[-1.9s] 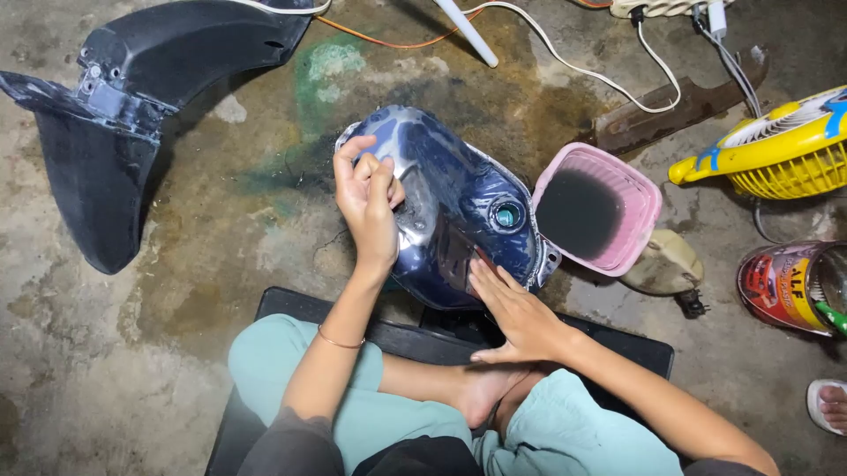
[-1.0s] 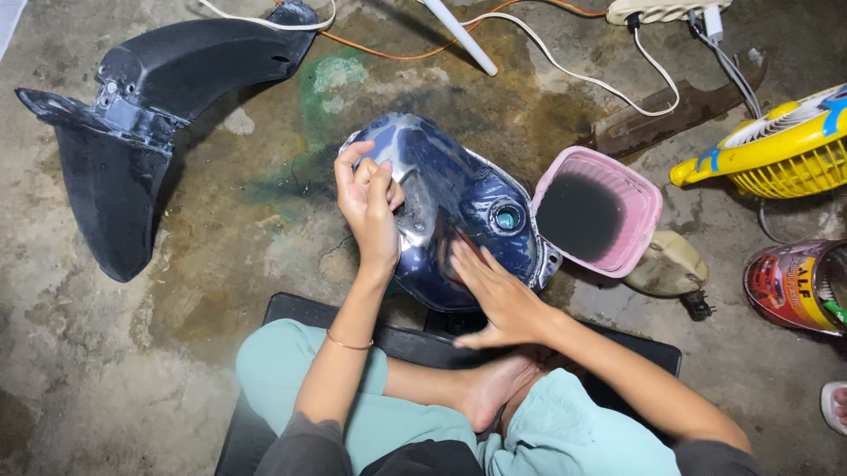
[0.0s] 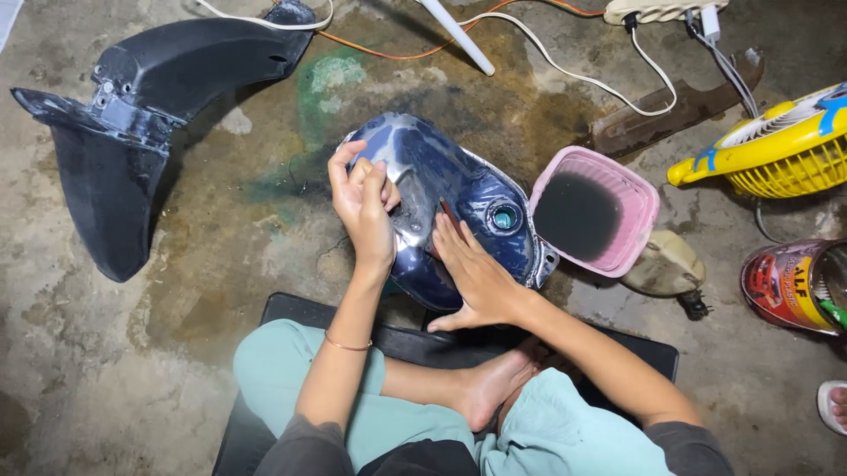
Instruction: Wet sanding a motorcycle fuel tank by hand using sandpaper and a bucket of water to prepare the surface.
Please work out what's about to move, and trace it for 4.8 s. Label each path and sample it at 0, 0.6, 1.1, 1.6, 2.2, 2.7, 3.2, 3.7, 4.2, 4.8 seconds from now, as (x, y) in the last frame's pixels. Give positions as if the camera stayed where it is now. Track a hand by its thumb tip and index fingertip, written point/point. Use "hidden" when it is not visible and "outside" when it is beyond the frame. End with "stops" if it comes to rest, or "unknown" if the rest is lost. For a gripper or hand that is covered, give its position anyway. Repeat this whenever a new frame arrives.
reddish-brown sandpaper: (442, 227) (453, 247) (476, 265) (446, 228) (445, 217) (475, 259) (451, 243) (441, 226) (477, 264) (456, 251)
right hand: (427, 330)/(430, 232) (446, 342)/(441, 249) (470, 357)/(465, 270) (429, 329)/(432, 232) (424, 318)/(431, 218) (461, 351)/(463, 262) (435, 343)/(438, 245) (421, 329)/(427, 229) (467, 352)/(467, 269) (441, 341)/(445, 253)

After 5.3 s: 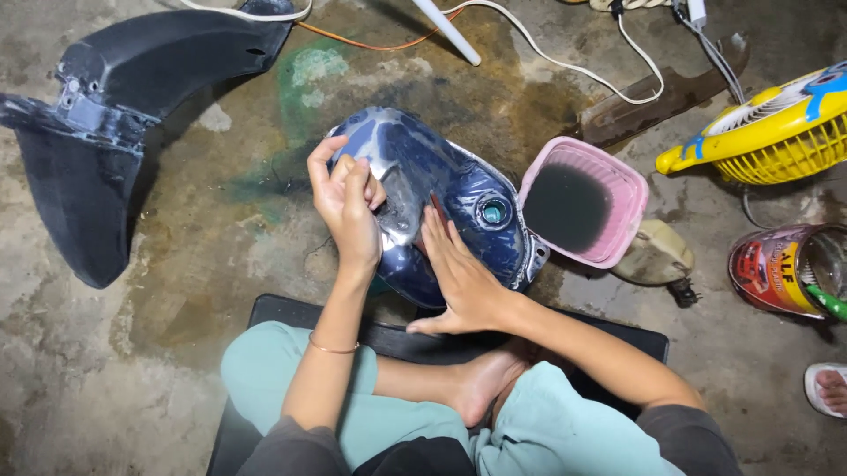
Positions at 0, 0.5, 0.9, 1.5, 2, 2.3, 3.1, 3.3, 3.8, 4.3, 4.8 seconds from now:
reddish-brown sandpaper: (431, 222) (450, 249) (441, 244) (426, 225) (462, 260) (423, 224) (421, 227) (437, 245) (432, 242) (467, 273) (428, 270)
right hand: (406, 329)/(418, 225) (435, 343)/(440, 253) (435, 344)/(432, 250) (414, 328)/(412, 230) (458, 348)/(451, 264) (410, 331)/(411, 229) (412, 333)/(408, 233) (432, 348)/(426, 253) (430, 339)/(420, 249) (466, 355)/(456, 277) (429, 353)/(409, 278)

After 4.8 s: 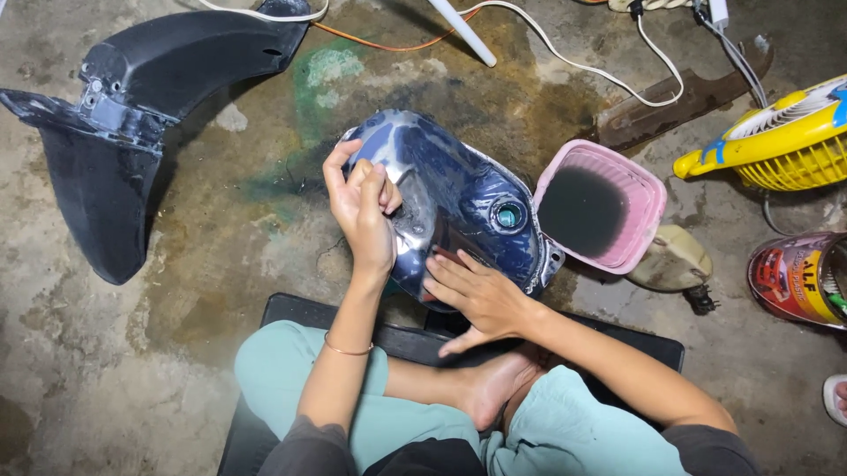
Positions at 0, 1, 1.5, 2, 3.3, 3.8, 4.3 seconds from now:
reddish-brown sandpaper: (439, 274) (462, 297) (429, 261) (455, 258) (485, 268) (453, 242) (449, 220)
right hand: (440, 357)/(421, 281) (456, 362)/(448, 306) (419, 345)/(410, 268) (447, 353)/(442, 264) (473, 347)/(473, 271) (442, 331)/(439, 243) (436, 310)/(435, 219)

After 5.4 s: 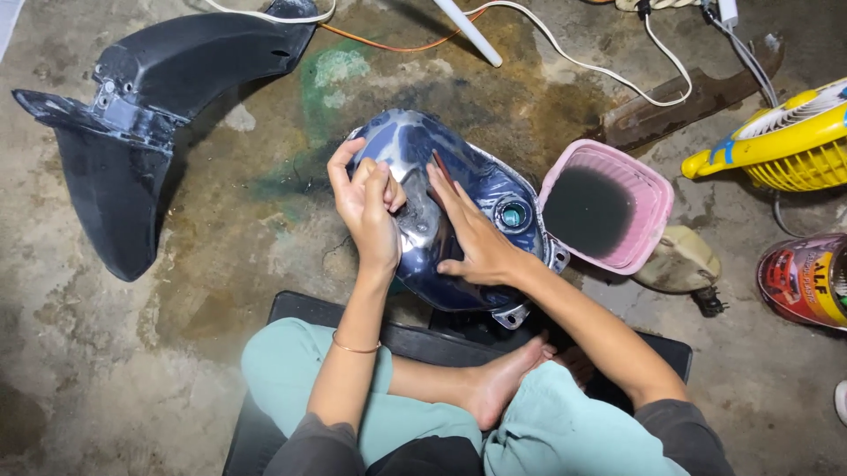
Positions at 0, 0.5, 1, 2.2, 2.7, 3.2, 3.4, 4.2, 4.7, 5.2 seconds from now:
reddish-brown sandpaper: (439, 180) (492, 251) (449, 199) (491, 259) (447, 212) (493, 265) (463, 250) (476, 262) (465, 256) (447, 242)
right hand: (432, 276)/(429, 175) (472, 333)/(479, 253) (434, 300)/(437, 200) (478, 344)/(479, 261) (427, 317)/(430, 214) (479, 355)/(479, 268) (461, 354)/(450, 255) (470, 362)/(463, 266) (462, 361)/(453, 262) (442, 349)/(431, 248)

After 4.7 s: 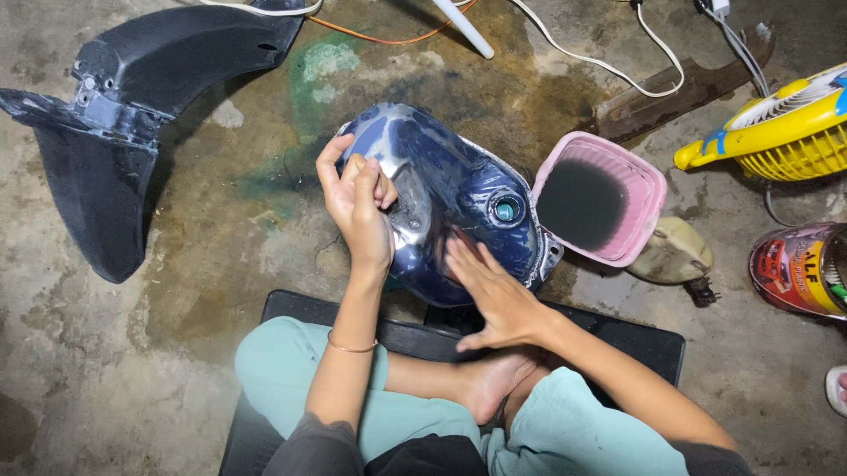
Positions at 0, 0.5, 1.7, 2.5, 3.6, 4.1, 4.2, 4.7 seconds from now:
reddish-brown sandpaper: (458, 251) (439, 237) (454, 254) (440, 273) (462, 301) (415, 264) (416, 263) (478, 274)
right hand: (456, 356)/(445, 257) (436, 345)/(423, 244) (453, 353)/(442, 261) (441, 359)/(422, 281) (456, 357)/(449, 307) (411, 347)/(397, 269) (412, 350)/(399, 268) (468, 362)/(464, 279)

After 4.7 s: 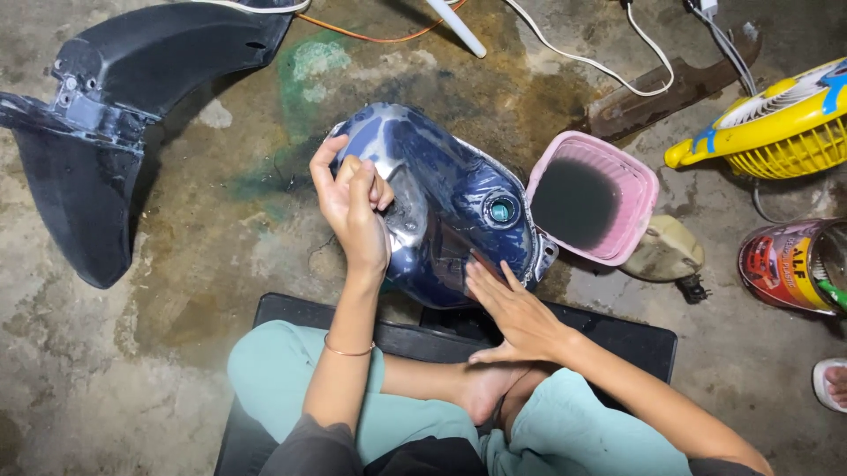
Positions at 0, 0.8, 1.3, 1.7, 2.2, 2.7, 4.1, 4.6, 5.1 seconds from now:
reddish-brown sandpaper: (476, 275) (476, 267) (445, 238) (477, 252) (452, 244) (447, 226) (480, 244) (435, 200) (485, 247)
right hand: (467, 364)/(462, 280) (466, 354)/(464, 272) (431, 336)/(429, 243) (462, 340)/(462, 256) (441, 340)/(438, 247) (438, 328)/(434, 229) (468, 328)/(467, 250) (419, 291)/(419, 203) (467, 328)/(471, 251)

